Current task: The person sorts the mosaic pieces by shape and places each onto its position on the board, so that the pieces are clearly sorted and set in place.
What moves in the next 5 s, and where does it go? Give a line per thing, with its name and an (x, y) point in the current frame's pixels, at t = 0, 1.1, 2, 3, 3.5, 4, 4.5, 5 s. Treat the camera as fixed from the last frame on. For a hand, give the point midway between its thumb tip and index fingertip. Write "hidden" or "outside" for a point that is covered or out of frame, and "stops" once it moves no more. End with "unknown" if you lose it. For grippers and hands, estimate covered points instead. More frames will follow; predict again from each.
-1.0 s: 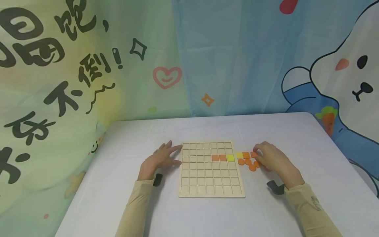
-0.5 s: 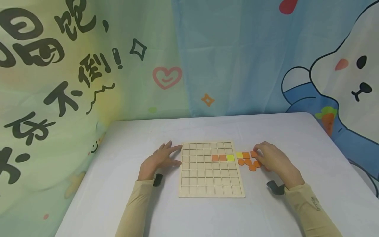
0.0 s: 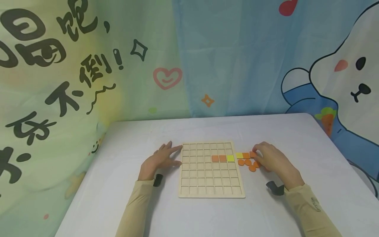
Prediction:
salmon-orange square tile: (253, 155) (243, 155) (230, 155) (212, 157) (208, 158) stops
right hand: (255, 155) (245, 154) (233, 153) (217, 156) (212, 157) (213, 157) (213, 157) (216, 155)

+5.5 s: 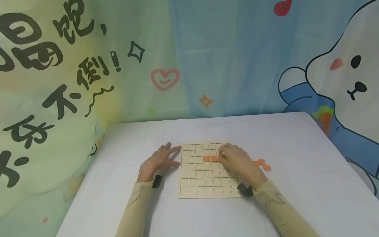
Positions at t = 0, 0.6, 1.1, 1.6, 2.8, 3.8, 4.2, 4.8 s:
bright orange square tile: (244, 155) (244, 155) (244, 155) (244, 155) (244, 154) (243, 153) (241, 153) (234, 153)
right hand: (224, 155) (239, 156) (247, 154) (249, 154) (249, 154) (248, 153) (245, 153) (238, 152)

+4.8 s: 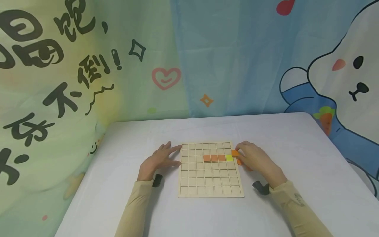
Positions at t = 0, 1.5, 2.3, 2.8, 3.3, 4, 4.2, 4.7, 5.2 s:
bright orange square tile: (235, 153) (215, 156) (207, 158) (202, 159) stops
right hand: (239, 152) (221, 154) (214, 156) (208, 157) (206, 157) (207, 157) (208, 157) (210, 157) (215, 157)

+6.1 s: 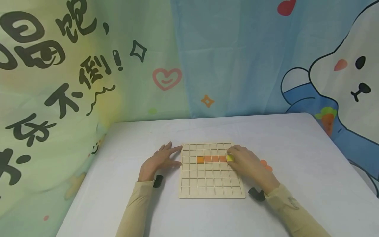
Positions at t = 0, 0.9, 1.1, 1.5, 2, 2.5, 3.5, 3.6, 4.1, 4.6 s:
yellow square tile: (240, 155) (240, 155) (239, 155) (239, 155) (239, 155) (240, 154) (236, 154) (235, 154) (231, 155) (226, 155)
right hand: (231, 156) (242, 152) (243, 152) (243, 153) (243, 153) (243, 153) (239, 152) (238, 153) (235, 153) (229, 154)

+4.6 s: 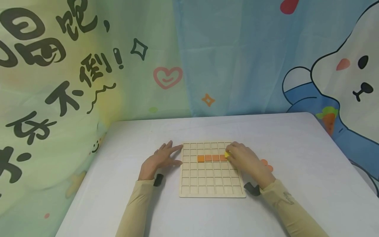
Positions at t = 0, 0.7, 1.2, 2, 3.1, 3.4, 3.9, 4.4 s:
yellow square tile: (227, 155) (221, 155) (216, 156) (206, 158) (200, 158) (198, 158) (194, 158) (193, 158)
right hand: (230, 153) (224, 154) (220, 156) (211, 159) (205, 158) (202, 158) (198, 158) (198, 156)

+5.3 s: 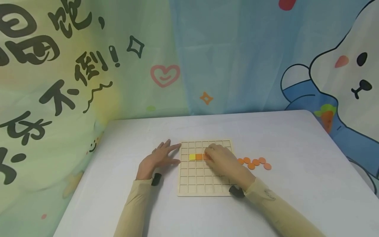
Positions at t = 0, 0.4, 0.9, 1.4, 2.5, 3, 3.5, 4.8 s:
right hand: (210, 158) (223, 159) (237, 160) (252, 161) (270, 166) (271, 166) (271, 167) (266, 163)

